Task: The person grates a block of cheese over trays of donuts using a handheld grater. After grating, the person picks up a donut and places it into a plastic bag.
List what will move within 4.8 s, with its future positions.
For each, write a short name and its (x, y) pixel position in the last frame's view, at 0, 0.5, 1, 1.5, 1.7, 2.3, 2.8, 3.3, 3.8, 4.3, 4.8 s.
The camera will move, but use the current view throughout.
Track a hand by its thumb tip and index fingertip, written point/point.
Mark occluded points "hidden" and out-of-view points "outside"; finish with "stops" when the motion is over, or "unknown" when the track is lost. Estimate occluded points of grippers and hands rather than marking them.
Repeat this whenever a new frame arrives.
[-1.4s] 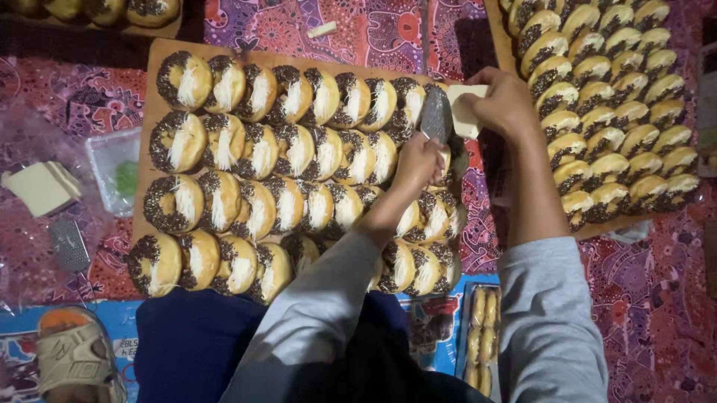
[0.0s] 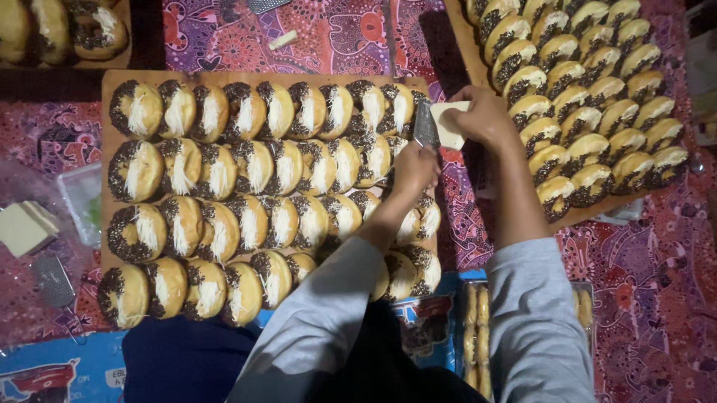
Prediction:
triangular cheese block: (449, 123) (437, 116) (430, 112) (455, 99) (432, 133) (128, 388) outside outside stops
shiny metal hand grater: (425, 123) (425, 118) (428, 159) (323, 241) (185, 331) outside outside outside outside outside outside
gray metal hand grater: (53, 280) (53, 280) (53, 280) (53, 280) (53, 280) (53, 280) (53, 280) (53, 280) (38, 273) (18, 264) (12, 213)
large clear plastic wrapper: (34, 257) (34, 257) (34, 257) (34, 257) (34, 257) (34, 257) (34, 257) (34, 257) (10, 222) (4, 229) (4, 229)
left hand: (429, 147)/(433, 156) (430, 145)/(435, 148) (425, 187)/(427, 196) (319, 277)/(323, 278) (224, 351)/(235, 348) outside outside (15, 331)/(12, 332) (37, 276)/(37, 272) (81, 271)/(81, 254) (31, 329)/(38, 327)
right hand: (449, 115)/(457, 106) (436, 108)/(443, 98) (427, 107)/(434, 97) (461, 85)/(461, 79) (448, 109)/(450, 95) (154, 357)/(157, 336) (13, 245)/(23, 221) (13, 235)/(17, 209) (54, 308)/(47, 278) (54, 299)/(52, 267) (59, 231)/(52, 217)

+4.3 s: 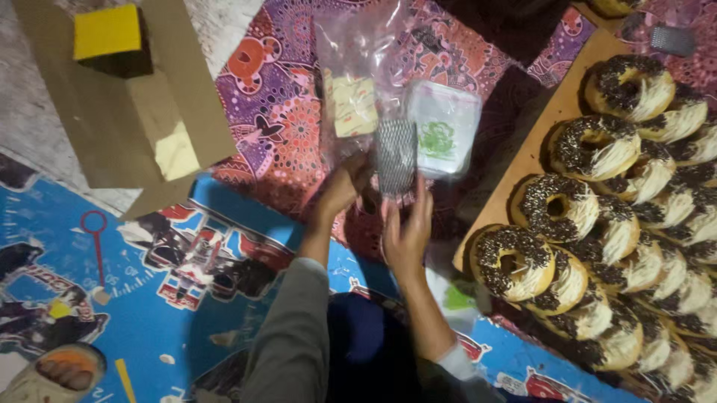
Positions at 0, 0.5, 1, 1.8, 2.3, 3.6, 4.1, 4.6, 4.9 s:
shiny metal hand grater: (373, 168) (351, 192) (354, 97) stops
gray metal hand grater: (395, 157) (357, 88) (377, 95) stops
stack of green-logo plastic bags: (457, 291) (457, 291) (457, 291) (441, 300) (406, 298) (471, 370) outside stops
small clear bag with green logo: hidden hidden hidden hidden hidden (459, 348) (493, 394) outside (489, 369)
left hand: (363, 176)/(372, 161) (318, 207)/(317, 208) (356, 126)/(349, 129) (433, 260)/(424, 252) (395, 285)/(394, 269) (466, 354)/(451, 328) (468, 365)/(471, 364) outside (440, 364)/(455, 308)
right hand: (393, 207)/(419, 179) (367, 128)/(369, 110) (375, 144)/(383, 119) (451, 305)/(463, 295) (420, 284)/(422, 269) (470, 333)/(462, 324) outside/(524, 397) outside/(543, 393) outside/(482, 401)

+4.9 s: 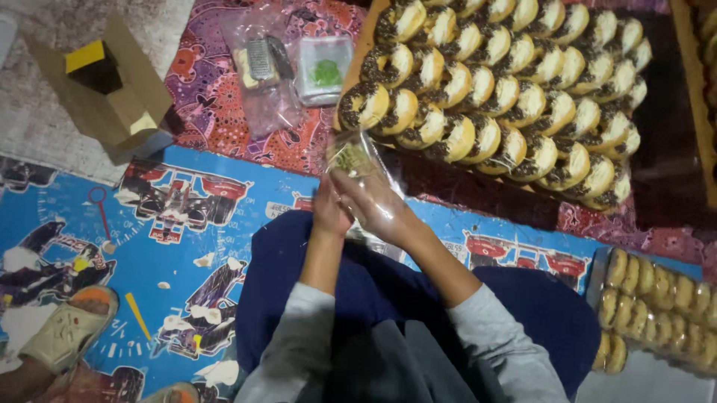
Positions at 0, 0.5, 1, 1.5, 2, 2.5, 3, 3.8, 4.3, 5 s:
chocolate and cheese donut: (363, 107) (364, 111) (341, 175) (365, 181) (360, 162) (338, 207) (300, 277) (315, 279) (305, 257) (428, 243)
small clear bag with green logo: (362, 177) (298, 162) (328, 164) (345, 164) (358, 170) (340, 209) (302, 273) (316, 281) (305, 255) (428, 244)
left hand: (327, 183)/(339, 152) (259, 150)/(282, 141) (296, 155)/(310, 135) (310, 161)/(333, 139) (364, 179)/(366, 166) (363, 252)/(348, 223) (285, 255)/(290, 247) (260, 256)/(289, 245) (276, 272)/(281, 281) (370, 200)/(373, 190)
right hand: (351, 202)/(344, 179) (356, 135)/(388, 85) (337, 203)/(365, 155) (363, 205)/(391, 164) (361, 183)/(381, 146) (348, 220)/(353, 193) (296, 265)/(287, 251) (327, 261)/(317, 250) (325, 250)/(332, 261) (434, 216)/(451, 202)

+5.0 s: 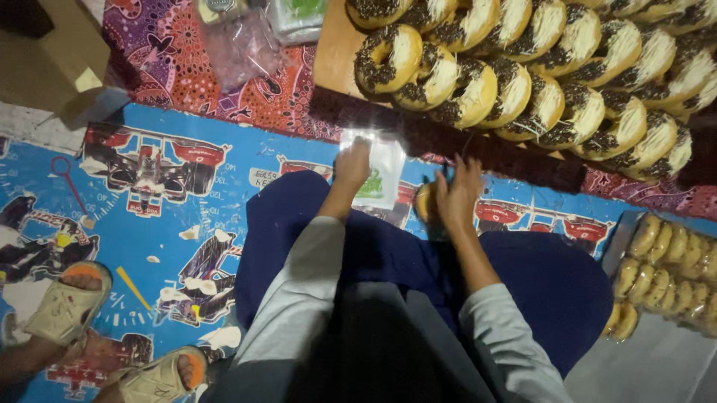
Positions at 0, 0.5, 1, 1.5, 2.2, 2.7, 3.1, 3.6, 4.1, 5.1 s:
chocolate and cheese donut: (388, 59) (388, 59) (388, 59) (383, 76) (340, 137) (342, 148) (278, 271) (288, 276) (287, 264) (285, 240)
small clear bag with green logo: (373, 170) (358, 162) (355, 153) (288, 120) (321, 124) (351, 152) (285, 258) (290, 269) (288, 258) (285, 234)
left hand: (364, 154)/(367, 142) (334, 144)/(319, 124) (324, 130)/(323, 114) (240, 107)/(265, 87) (282, 123)/(310, 80) (380, 211)/(374, 190) (259, 238)/(269, 230) (270, 261)/(271, 250) (286, 269)/(290, 254) (263, 256)/(268, 269)
right hand: (438, 172)/(458, 155) (377, 175)/(381, 153) (345, 188)/(325, 159) (376, 109)/(413, 46) (338, 169)/(375, 117) (346, 174)/(372, 117) (289, 254)/(290, 239) (294, 244)/(280, 216) (292, 270)/(274, 251) (325, 229)/(331, 238)

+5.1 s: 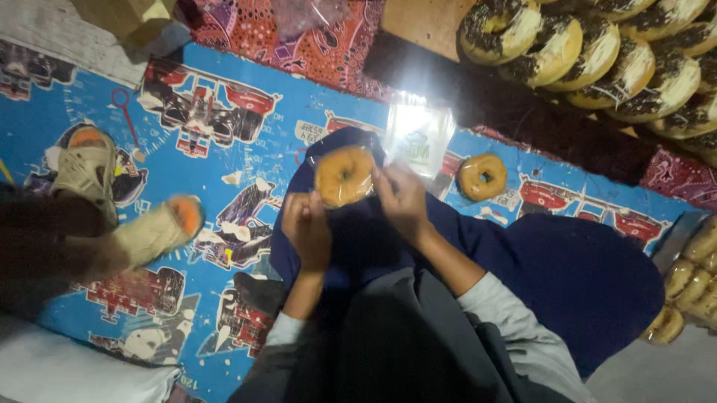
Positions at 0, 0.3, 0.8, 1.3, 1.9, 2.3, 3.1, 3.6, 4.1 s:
chocolate and cheese donut: (345, 176) (353, 176) (487, 171) (511, 161) stops
chocolate and cheese donut: (499, 29) (499, 29) (499, 29) (499, 29) (499, 29) (499, 29) (442, 91) (436, 70) (441, 78)
small clear bag with green logo: (345, 171) (353, 174) (487, 171) (511, 161) stops
small clear bag with green logo: hidden hidden (424, 130) (421, 124) (432, 93) (393, 60) (413, 68) (421, 64) (432, 98)
left hand: (317, 195)/(319, 210) (333, 193)/(333, 202) (413, 116)/(417, 94) (417, 117)/(402, 81) (417, 105)/(403, 63) (369, 32)/(382, 18) (360, 57)/(387, 20) (402, 76)/(439, 53) (459, 140)/(458, 134)
right hand: (379, 178)/(382, 189) (458, 166)/(474, 165) (506, 162)/(527, 156) (436, 123)/(437, 117) (436, 132)/(450, 86) (493, 58)/outside (433, 128)/(485, 67) (428, 112)/(474, 45) (437, 110)/(475, 55)

